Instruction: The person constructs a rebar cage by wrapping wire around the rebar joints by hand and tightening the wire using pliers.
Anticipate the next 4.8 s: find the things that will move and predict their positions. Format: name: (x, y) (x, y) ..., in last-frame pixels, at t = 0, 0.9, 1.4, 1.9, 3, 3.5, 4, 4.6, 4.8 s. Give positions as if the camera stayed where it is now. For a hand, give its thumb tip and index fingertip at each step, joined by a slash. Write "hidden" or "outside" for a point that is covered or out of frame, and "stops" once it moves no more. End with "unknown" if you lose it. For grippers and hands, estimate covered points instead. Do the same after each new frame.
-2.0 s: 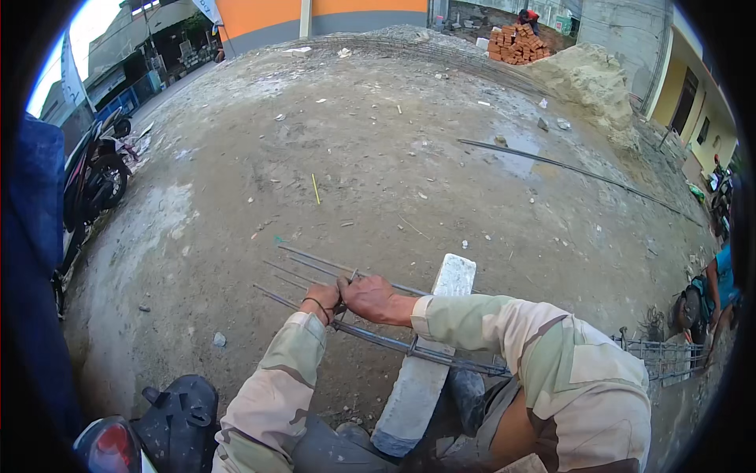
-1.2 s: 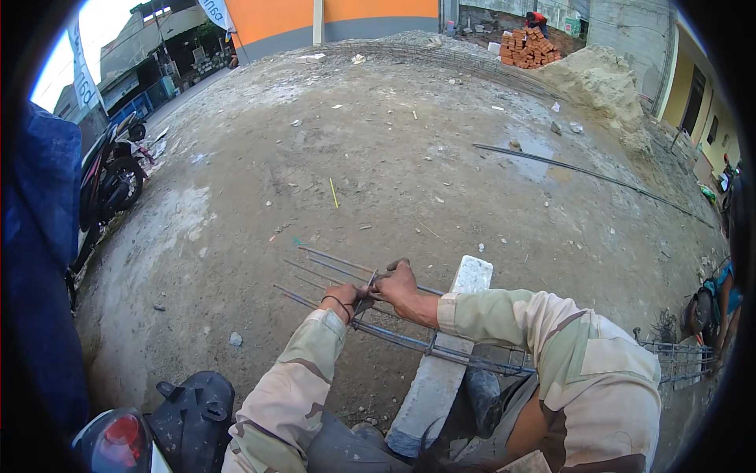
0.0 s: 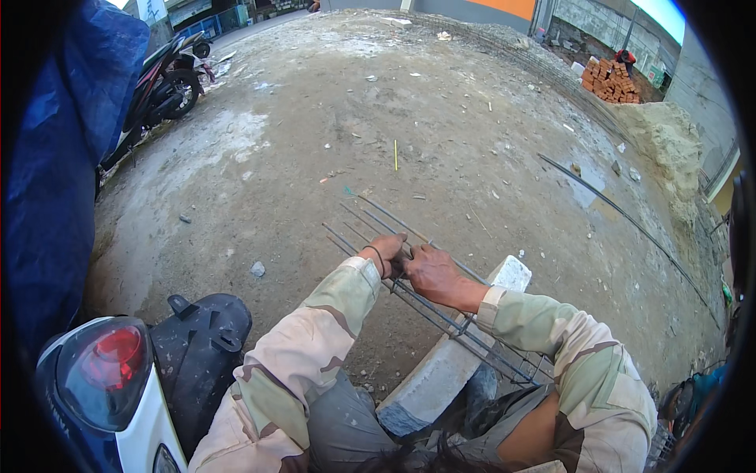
long steel pliers: hidden hidden hidden hidden hidden (620, 420) (627, 404) (498, 252) (470, 234)
left hand: (402, 234)/(407, 250) (411, 246)/(414, 249) (411, 249)/(414, 252) (402, 237)/(407, 245) (395, 228)/(406, 247) (384, 216)/(393, 242) (393, 219)/(400, 245) (409, 226)/(416, 238) (407, 227)/(414, 237)
right hand: (415, 274)/(413, 266) (434, 254)/(430, 250) (425, 263)/(424, 259) (419, 247)/(420, 248) (423, 256)/(428, 257) (638, 374)/(643, 375) (619, 426)/(625, 422) (540, 247)/(544, 247) (505, 227)/(508, 227)

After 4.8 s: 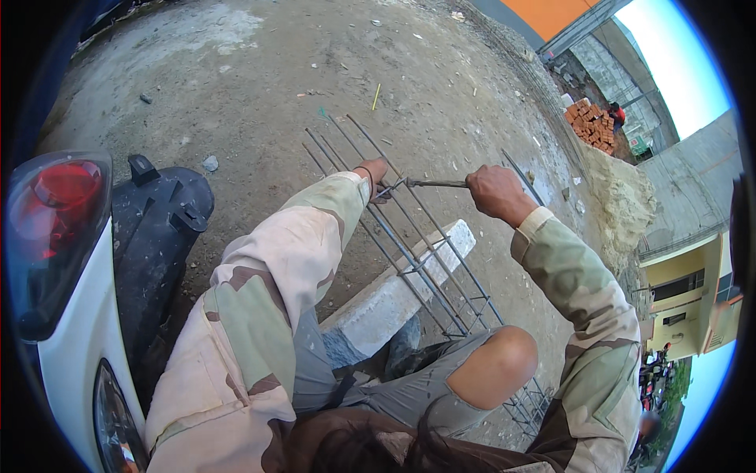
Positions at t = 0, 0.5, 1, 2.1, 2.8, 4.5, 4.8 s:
long steel pliers: (446, 183) (437, 186) (432, 183) (431, 177) (430, 175) (423, 169) (432, 183)
right hand: (480, 188)/(482, 190) (470, 192)/(472, 193) (465, 185)/(468, 187) (457, 173)/(468, 170) (461, 166)/(478, 169) (462, 164)/(460, 147) (466, 179)/(479, 182)

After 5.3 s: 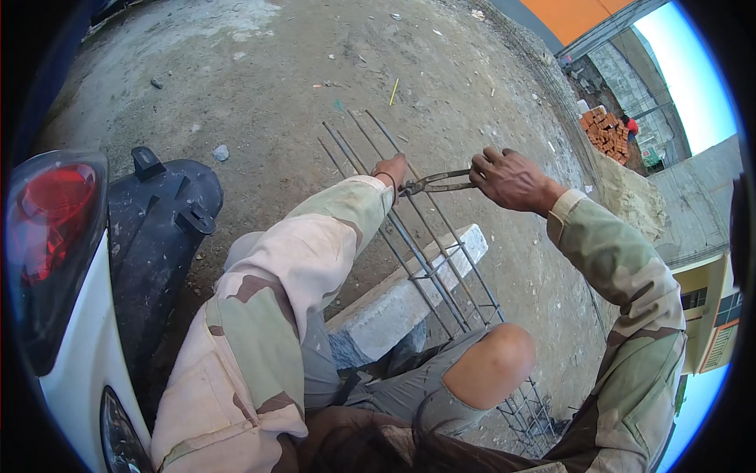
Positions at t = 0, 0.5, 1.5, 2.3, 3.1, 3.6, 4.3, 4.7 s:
long steel pliers: (446, 181) (452, 219) (440, 208) (428, 210) (434, 210) (432, 208) (458, 195) (508, 268)
left hand: (404, 157)/(393, 169) (398, 152)/(393, 165) (395, 151)/(389, 161) (382, 170)/(384, 175) (386, 171)/(391, 175) (384, 170)/(388, 171) (381, 162)/(385, 166) (404, 165)/(389, 158)
right hand: (476, 186)/(490, 172) (463, 230)/(466, 242) (462, 229)/(467, 233) (441, 235)/(446, 247) (452, 235)/(456, 242) (447, 233)/(452, 239) (472, 227)/(482, 228) (507, 292)/(502, 300)

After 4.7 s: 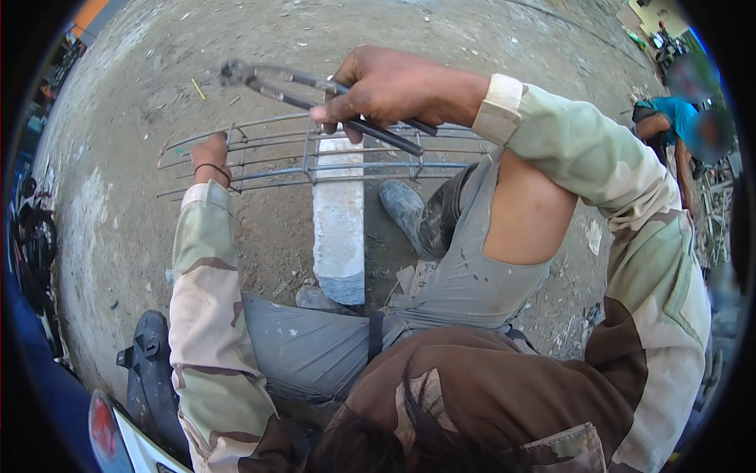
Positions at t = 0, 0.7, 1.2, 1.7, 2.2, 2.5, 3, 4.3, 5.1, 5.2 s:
long steel pliers: (313, 98) (591, 201) (500, 292) hidden hidden hidden hidden hidden hidden hidden
thin tie wire bundle: hidden hidden hidden hidden hidden hidden hidden (204, 129) (205, 182) (188, 179)
left hand: (221, 134)/(215, 141) (191, 131)/(193, 130) (179, 167)/(182, 165) (363, 279)/(363, 278) (361, 334)/(358, 327) (371, 323)/(367, 322) (393, 305)/(393, 300) (210, 156)/(209, 140) (139, 198)/(169, 176) (176, 177)/(193, 162)
right hand: (323, 121)/(344, 126) (575, 222)/(566, 224) (511, 287)/(515, 290) (492, 271)/(493, 267) (495, 278)/(497, 272) (484, 265)/(486, 259) (500, 256)/(500, 249) (199, 110)/(202, 106) (162, 139)/(160, 140) (166, 157)/(167, 157)

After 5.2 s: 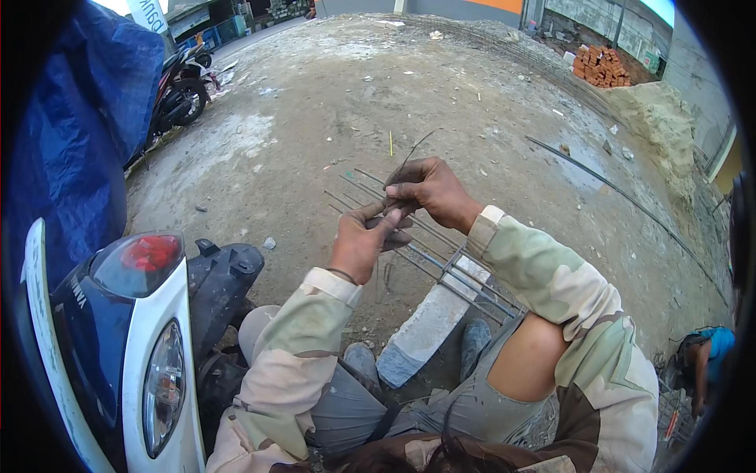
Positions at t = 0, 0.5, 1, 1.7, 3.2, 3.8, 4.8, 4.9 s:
thin tie wire bundle: (391, 210) (383, 240) (366, 267) (378, 248) (379, 241) (374, 248) stops
left hand: (389, 203)/(397, 204) (385, 214)/(386, 208) (370, 240)/(379, 240) (365, 252)/(358, 256) (379, 227)/(384, 230) (380, 241)/(387, 236) (390, 229)/(389, 241) (387, 235)/(386, 243)
right hand: (392, 186)/(389, 185) (383, 192)/(384, 191) (380, 228)/(374, 225) (409, 215)/(402, 213) (395, 250)/(391, 237) (392, 242)/(399, 241) (390, 228)/(391, 223) (388, 231)/(392, 226)

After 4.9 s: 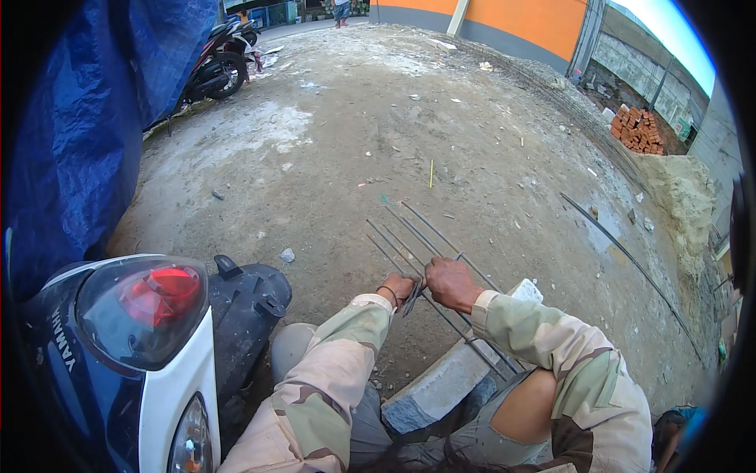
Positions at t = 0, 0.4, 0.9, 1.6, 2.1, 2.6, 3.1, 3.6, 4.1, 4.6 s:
thin tie wire bundle: (412, 296) (425, 287) (425, 286) (439, 304) (438, 297) (433, 275) (410, 288) (388, 301) (385, 297) (385, 295)
left hand: (421, 280)/(418, 288) (414, 280)/(413, 281) (423, 278)/(426, 283) (409, 268)/(397, 276) (418, 284)/(408, 283) (420, 288)/(413, 286) (407, 274)/(398, 269) (413, 278)/(403, 284) (419, 277)/(412, 286) (416, 283)/(410, 268)
right hand: (429, 281)/(433, 276) (430, 293)/(433, 292) (412, 314)/(421, 290) (380, 324)/(408, 306) (386, 386)/(384, 379) (643, 405)/(649, 389) outside outside outside outside

